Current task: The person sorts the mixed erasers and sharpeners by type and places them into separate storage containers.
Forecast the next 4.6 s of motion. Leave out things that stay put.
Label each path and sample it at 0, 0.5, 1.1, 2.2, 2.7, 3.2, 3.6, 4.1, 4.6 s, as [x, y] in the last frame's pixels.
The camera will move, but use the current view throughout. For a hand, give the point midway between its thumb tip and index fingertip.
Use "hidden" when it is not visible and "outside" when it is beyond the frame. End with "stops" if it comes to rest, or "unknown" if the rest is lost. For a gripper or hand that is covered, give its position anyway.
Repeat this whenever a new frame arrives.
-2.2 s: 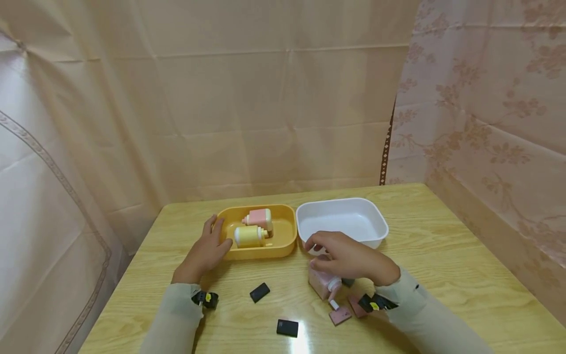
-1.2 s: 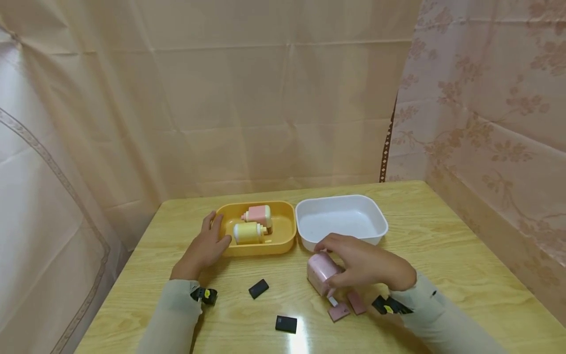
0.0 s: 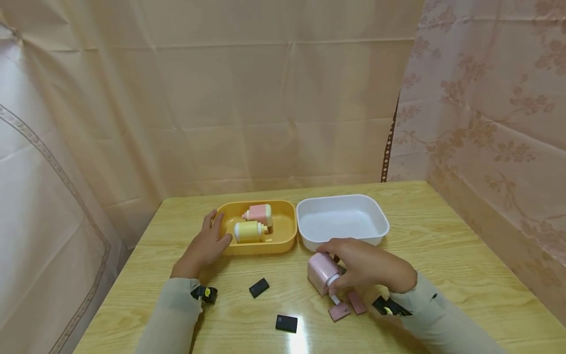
large lilac-pink crank sharpener: hidden [324, 273] [322, 272] [314, 266] [309, 257] [306, 248] [302, 239] [296, 229] [290, 222]

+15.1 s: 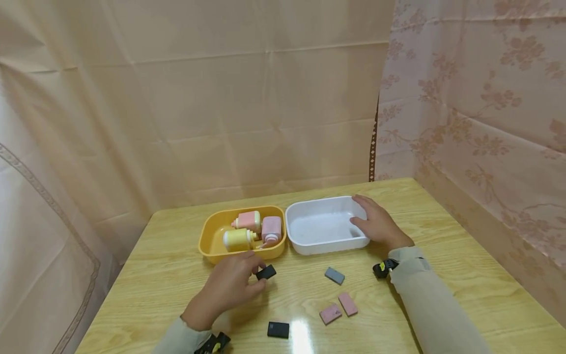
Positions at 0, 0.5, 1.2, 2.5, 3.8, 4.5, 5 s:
black eraser: [265, 273] [273, 260] [279, 246] [286, 220] [300, 228] [301, 229] [299, 234]
left hand: [266, 276] [274, 261] [281, 248] [286, 224] [298, 229] stops

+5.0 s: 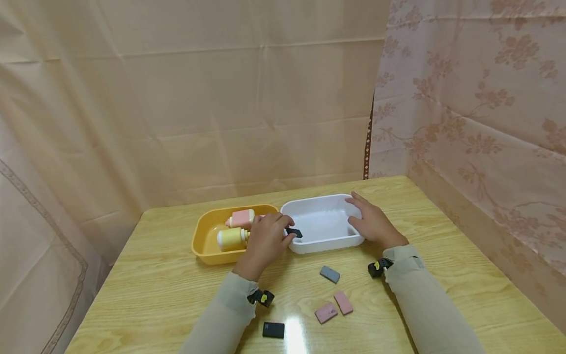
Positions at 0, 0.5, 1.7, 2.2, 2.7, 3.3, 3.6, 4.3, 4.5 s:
left hand: [295, 231] [295, 232] [303, 235] [312, 241] [319, 252] [325, 264] [325, 267] [324, 273] [325, 274]

